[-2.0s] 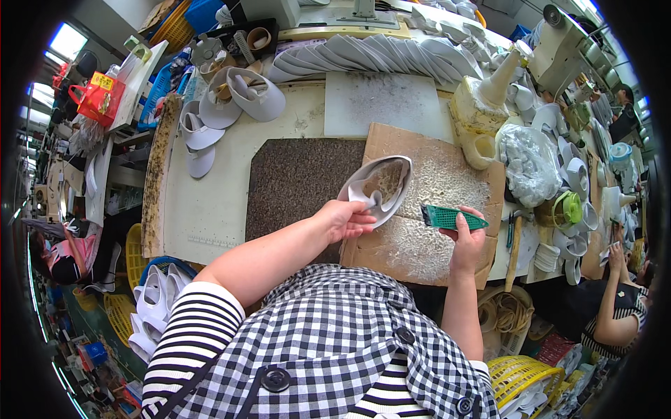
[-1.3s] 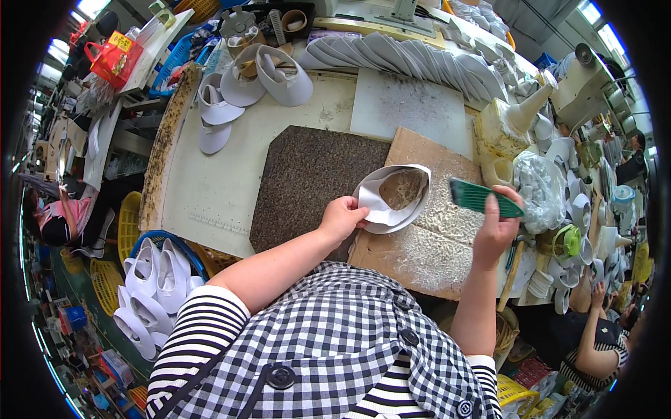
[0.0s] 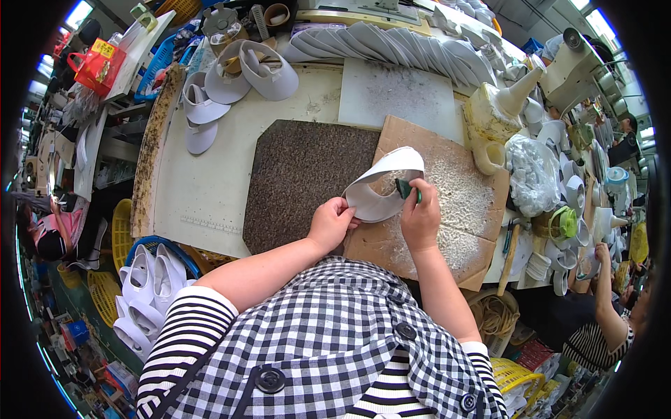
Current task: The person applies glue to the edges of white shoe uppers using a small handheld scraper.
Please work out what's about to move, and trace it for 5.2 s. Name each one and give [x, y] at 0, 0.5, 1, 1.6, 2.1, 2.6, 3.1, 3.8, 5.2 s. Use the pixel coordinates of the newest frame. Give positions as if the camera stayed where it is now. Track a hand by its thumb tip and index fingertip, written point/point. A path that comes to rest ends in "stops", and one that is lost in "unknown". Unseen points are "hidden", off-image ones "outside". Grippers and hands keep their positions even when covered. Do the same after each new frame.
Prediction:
green glue brush (scraper): [408, 190] [475, 218] [505, 160] [478, 185] [458, 199] [449, 211] [430, 193] [396, 198] [375, 205]
white shoe upper: [384, 185] [383, 180] [374, 178] [379, 180] [392, 194] [398, 203] [390, 206] [365, 186] [382, 188]
left hand: [354, 207]/[355, 208] [353, 191]/[348, 182] [417, 179]/[403, 179] [385, 194]/[388, 185] [389, 213]/[395, 190] [394, 210]/[400, 185] [372, 176]/[395, 175] [346, 189]/[351, 191] [339, 181]/[362, 184]
right hand: [412, 191]/[416, 183] [483, 218]/[488, 211] [510, 158]/[513, 154] [492, 180]/[493, 173] [460, 199]/[474, 188] [450, 214]/[465, 206] [437, 189]/[438, 179] [398, 199]/[401, 189] [376, 217]/[368, 203]

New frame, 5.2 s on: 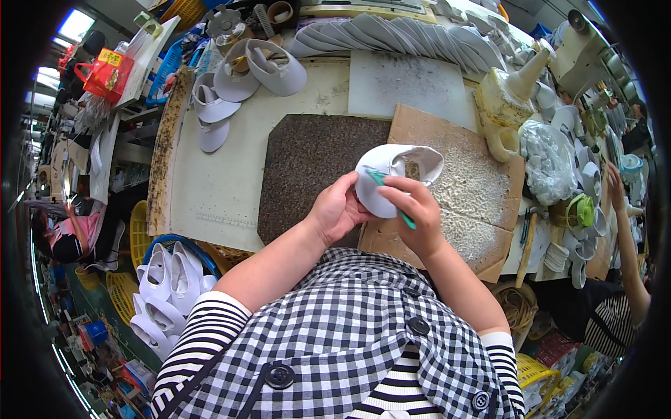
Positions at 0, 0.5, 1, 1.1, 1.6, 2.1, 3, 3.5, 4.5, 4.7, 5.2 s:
green glue brush (scraper): [389, 195] [466, 195] [520, 146] [515, 144] [531, 170] [519, 189] [419, 230] [403, 221] [270, 244] [279, 243] [273, 248]
white shoe upper: [396, 178] [391, 151] [382, 158] [380, 153] [391, 148] [391, 155] [400, 168] [374, 176] [165, 275] [162, 279] [195, 319]
left hand: [353, 172]/[376, 175] [348, 146]/[365, 152] [349, 158]/[354, 156] [346, 153]/[352, 152] [368, 137]/[376, 137] [361, 151]/[368, 153] [380, 144]/[389, 147] [357, 152]/[367, 147] [183, 288]/[185, 281] [179, 290]/[182, 283] [218, 331]/[218, 324]
right hand: [391, 207]/[382, 192] [464, 197]/[465, 188] [525, 144]/[528, 138] [518, 143]/[521, 137] [537, 171]/[538, 168] [529, 190]/[531, 188] [421, 235]/[416, 228] [406, 218]/[404, 219] [273, 242]/[267, 234] [282, 241]/[276, 233] [276, 244]/[268, 238]

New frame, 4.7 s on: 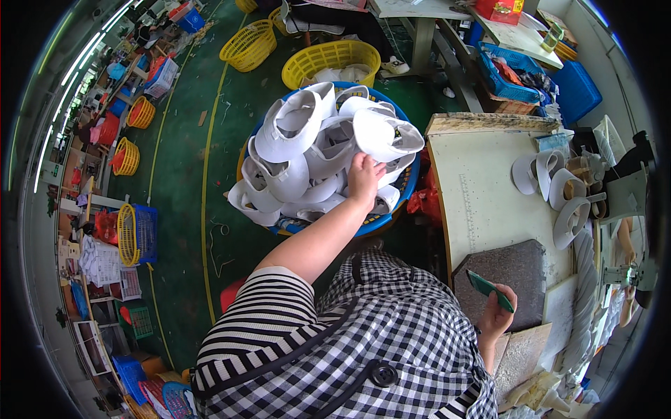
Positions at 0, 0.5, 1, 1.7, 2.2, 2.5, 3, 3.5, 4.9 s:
green glue brush (scraper): [490, 290] [479, 283] [476, 284] [505, 312] [472, 397] [465, 403] [455, 411] [449, 412] [443, 411]
white shoe upper: [387, 136] [347, 185] [340, 198] [340, 198] hidden hidden hidden hidden hidden
left hand: [369, 154]/[373, 154] [330, 209]/[333, 205] [325, 224]/[328, 216] [416, 217]/[409, 238] [513, 335]/[524, 334] stops
right hand: [493, 294]/[498, 287] [485, 285]/[488, 278] [481, 286]/[484, 279] [510, 321]/[511, 315] [475, 403]/[478, 398] [485, 407]/[490, 405] [460, 413]/[461, 412] [451, 413]/[454, 411] [441, 409]/[444, 415]

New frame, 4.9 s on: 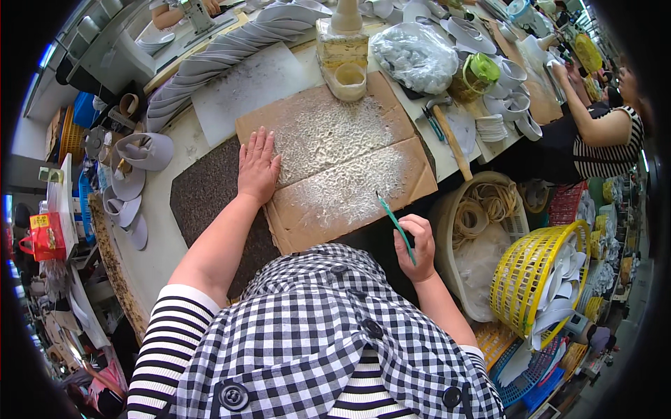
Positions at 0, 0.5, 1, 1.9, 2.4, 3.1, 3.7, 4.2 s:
green glue brush (scraper): [397, 227] [393, 168] [393, 148] [382, 137] [394, 184] [407, 163] [392, 168] [395, 138]
left hand: [277, 156]/[270, 133] [278, 162]/[275, 140] [280, 165]/[274, 143] [284, 164]/[277, 143] [281, 165]/[274, 143] [270, 264]/[268, 243] [293, 235]/[293, 230] [204, 191]/[222, 199]
right hand: [396, 230]/[403, 224] [394, 150]/[397, 142] [396, 131]/[400, 118] [389, 134]/[389, 123] [394, 193]/[386, 184] [411, 168]/[416, 156] [396, 156]/[399, 144] [400, 127]/[403, 121]

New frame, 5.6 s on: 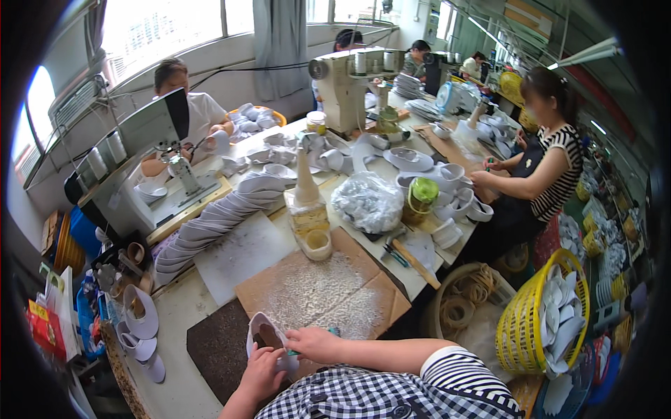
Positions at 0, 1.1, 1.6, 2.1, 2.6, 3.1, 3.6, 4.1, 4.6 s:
green glue brush (scraper): [333, 331] [290, 361] [280, 353] [304, 340] [312, 345] [341, 313] [333, 233] [344, 243] [286, 292]
white shoe upper: [269, 341] [269, 352] [263, 339] [280, 360] [285, 363] [251, 322] [254, 305] [254, 301] [260, 301]
left hand: [283, 375]/[283, 353] [252, 359]/[263, 351] [260, 357]/[246, 337] [276, 372]/[268, 343] [271, 369]/[273, 364] [239, 328]/[241, 320] [248, 306]/[244, 296] [244, 293]/[242, 285] [251, 297]/[248, 289]
right hand: [296, 358]/[287, 344] [289, 370]/[277, 360] [276, 360]/[270, 345] [304, 366]/[283, 344] [296, 353]/[298, 344] [324, 297]/[321, 291] [332, 231]/[331, 224] [344, 234]/[345, 231] [288, 292]/[285, 284]

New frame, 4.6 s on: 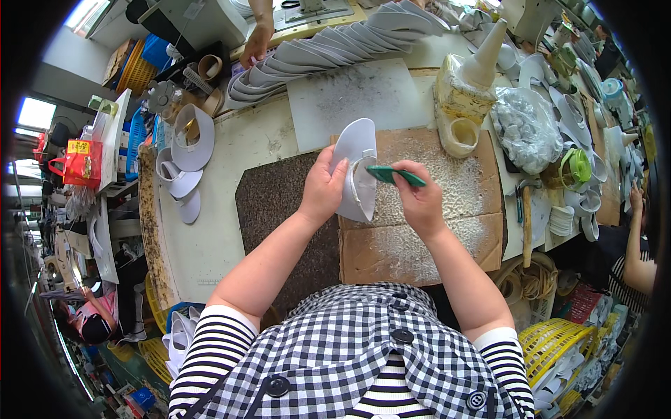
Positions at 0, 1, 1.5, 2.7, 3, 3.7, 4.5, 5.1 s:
green glue brush (scraper): [395, 176] [392, 180] [438, 221] [410, 233] [394, 245] [405, 244] [487, 137] [479, 167]
white shoe upper: [355, 170] [353, 192] [361, 208] [379, 221] [384, 221] [383, 223] [378, 213] [376, 229]
left hand: [346, 161]/[345, 148] [342, 222]/[338, 212] [328, 238]/[329, 229] [362, 255]/[350, 256] [362, 255]/[351, 256] [360, 257]/[350, 255] [406, 197]/[406, 213] [362, 211]/[375, 209]
right hand: [397, 177]/[400, 166] [396, 174]/[398, 167] [443, 212]/[443, 206] [413, 231]/[412, 222] [392, 247]/[390, 240] [406, 238]/[402, 231] [486, 135]/[491, 127] [490, 161]/[495, 154]

